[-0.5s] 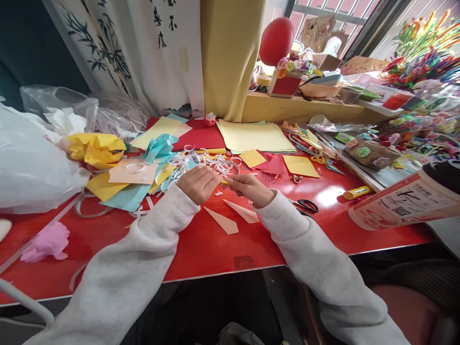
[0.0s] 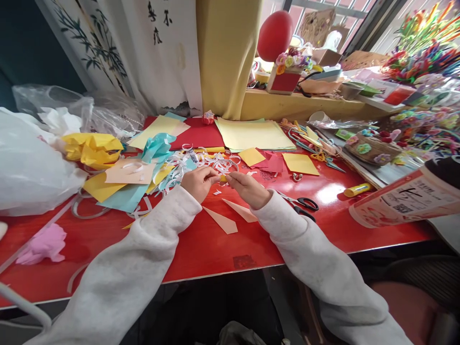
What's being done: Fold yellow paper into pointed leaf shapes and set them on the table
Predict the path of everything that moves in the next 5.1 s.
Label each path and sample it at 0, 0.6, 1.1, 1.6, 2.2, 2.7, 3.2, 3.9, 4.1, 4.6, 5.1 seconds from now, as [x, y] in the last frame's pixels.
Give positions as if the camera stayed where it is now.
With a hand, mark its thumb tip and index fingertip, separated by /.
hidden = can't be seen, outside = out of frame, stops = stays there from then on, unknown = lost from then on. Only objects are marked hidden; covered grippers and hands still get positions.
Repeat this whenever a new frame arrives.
thin yellow paper stick: [224, 178] [225, 181] [223, 176] [214, 176] [223, 182] [224, 195] [233, 197] [256, 164] [251, 168] [249, 173] [242, 173]
peach folded paper leaf: [224, 222] [224, 222] [224, 222] [224, 222] [224, 222] [224, 222] [224, 222] [226, 224] [223, 226] [222, 169] [216, 168]
left hand: [221, 177]/[220, 178] [222, 184]/[221, 182] [223, 180]/[215, 183] [223, 170]/[214, 175] [222, 172]/[218, 174] [223, 169]/[219, 174] [224, 172]/[219, 175] [220, 225]/[227, 216] [222, 224]/[220, 221] [214, 171]/[221, 167] [214, 165]/[213, 167]
right hand: [227, 177]/[223, 185] [224, 183]/[222, 183] [227, 173]/[226, 174] [219, 187]/[216, 170] [220, 185]/[220, 190] [218, 183]/[218, 193] [223, 185]/[226, 195] [256, 154]/[249, 160] [248, 158]/[244, 166] [231, 178]/[248, 172] [225, 178]/[241, 173]

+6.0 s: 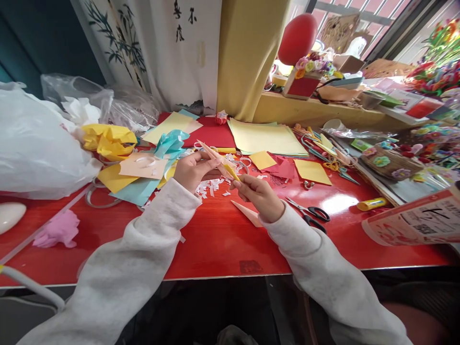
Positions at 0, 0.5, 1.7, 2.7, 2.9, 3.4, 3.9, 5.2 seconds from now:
thin yellow paper stick: [236, 178] [234, 179] [234, 179] [240, 200] [249, 195] [268, 184] [257, 194] [247, 208]
peach folded paper leaf: [219, 163] [215, 161] [216, 157] [220, 162] [228, 163] [259, 143] [237, 158] hidden
peach folded paper leaf: [251, 215] [251, 215] [251, 215] [251, 215] [251, 215] [257, 217] [233, 180] [224, 183]
left hand: [224, 159]/[219, 160] [222, 158]/[218, 159] [223, 156]/[220, 157] [237, 174]/[227, 165] [238, 175]/[228, 170] [258, 218]/[252, 214] [224, 174]/[231, 170] [221, 169]/[220, 170]
right hand: [236, 183]/[231, 190] [234, 185]/[227, 185] [235, 184]/[224, 184] [232, 182]/[227, 183] [241, 179]/[239, 182] [265, 160]/[259, 160] [247, 174]/[241, 166] [235, 183]/[227, 185]

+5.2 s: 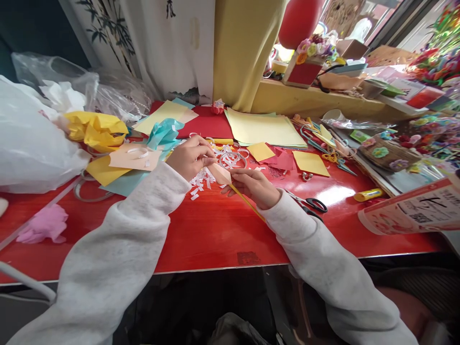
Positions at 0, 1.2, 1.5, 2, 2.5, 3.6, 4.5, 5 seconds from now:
thin yellow paper stick: [244, 199] [244, 209] [238, 214] [245, 215] [246, 217] [234, 203] [239, 217] [252, 210]
peach folded paper leaf: [220, 173] [221, 172] [222, 172] [227, 179] [227, 181] [228, 161] [230, 172] [236, 174]
left hand: [217, 159]/[216, 160] [214, 141]/[215, 148] [224, 151]/[212, 159] [227, 161]/[222, 166] [231, 163]/[222, 170] [232, 168]/[224, 172] [240, 191]/[236, 187] [231, 164]/[224, 166]
right hand: [232, 175]/[224, 176] [230, 177]/[224, 179] [234, 171]/[220, 176] [227, 178]/[219, 177] [228, 181]/[222, 189] [234, 171]/[236, 173] [233, 172]/[234, 174] [240, 166]/[229, 175]

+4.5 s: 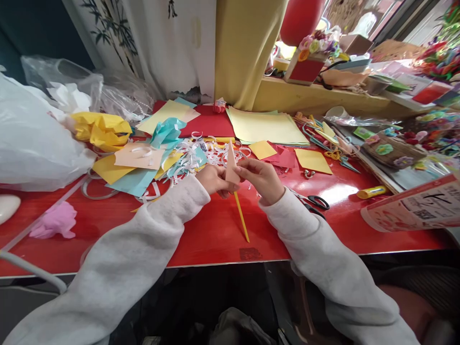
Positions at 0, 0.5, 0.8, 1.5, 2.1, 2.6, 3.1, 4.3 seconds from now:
thin yellow paper stick: [241, 214] [254, 206] [251, 210] [232, 200] [229, 177] [241, 159] stops
peach folded paper leaf: [231, 169] [233, 171] [231, 174] [225, 151] [212, 133] [254, 117] [247, 116] [238, 136]
left hand: [242, 189]/[237, 184] [233, 162]/[226, 164] [231, 155]/[224, 165] [231, 159]/[225, 164] [221, 147]/[219, 154] [242, 176]/[238, 184] [239, 179]/[235, 188] [239, 171]/[239, 171]
right hand: [235, 169]/[235, 171] [241, 163]/[231, 173] [231, 178]/[228, 182] [229, 179]/[222, 183] [228, 181]/[225, 186] [236, 167]/[228, 164] [235, 169]/[228, 170] [237, 164]/[237, 173]

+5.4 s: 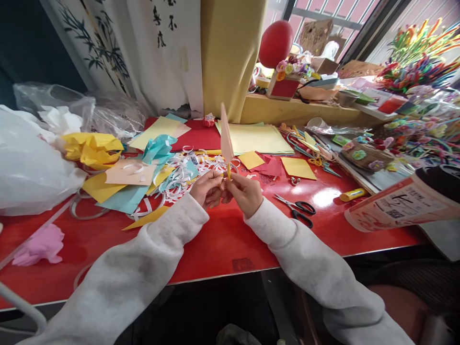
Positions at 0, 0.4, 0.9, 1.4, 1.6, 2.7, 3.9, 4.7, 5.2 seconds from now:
peach folded paper leaf: [226, 137] [244, 150] [247, 145] [262, 153] [263, 155] [234, 143] [230, 145] [226, 149] [231, 144]
left hand: [224, 177]/[221, 185] [219, 172]/[216, 170] [222, 180]/[224, 173] [225, 185]/[230, 180] [222, 182]/[228, 178] [223, 182]/[226, 178] [226, 184]/[226, 181] [239, 192]/[230, 189] unknown
right hand: [226, 181]/[220, 181] [223, 179]/[220, 182] [226, 174]/[223, 180] [233, 173]/[225, 172] [236, 171]/[225, 171] [225, 182]/[218, 180] [222, 186]/[219, 184] [222, 184]/[224, 188] [226, 178]/[221, 178]

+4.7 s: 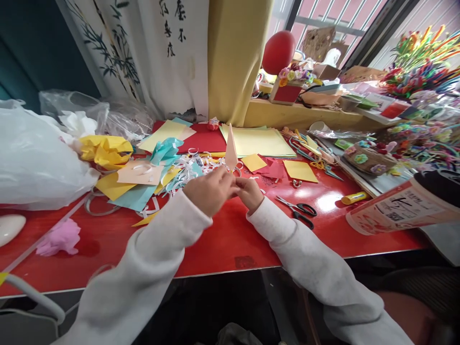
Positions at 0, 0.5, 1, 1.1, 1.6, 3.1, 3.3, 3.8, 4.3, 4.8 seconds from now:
peach folded paper leaf: [231, 151] [235, 146] [237, 142] [238, 142] [252, 156] [242, 151] [240, 151] [238, 153] stops
right hand: [226, 184]/[227, 188] [230, 179]/[225, 179] [234, 175]/[230, 177] [235, 175]/[231, 176] [237, 171]/[231, 175] [234, 177]/[226, 174] [230, 184]/[225, 178] [228, 184]/[226, 183] [233, 183]/[230, 182] [230, 185]/[231, 187]

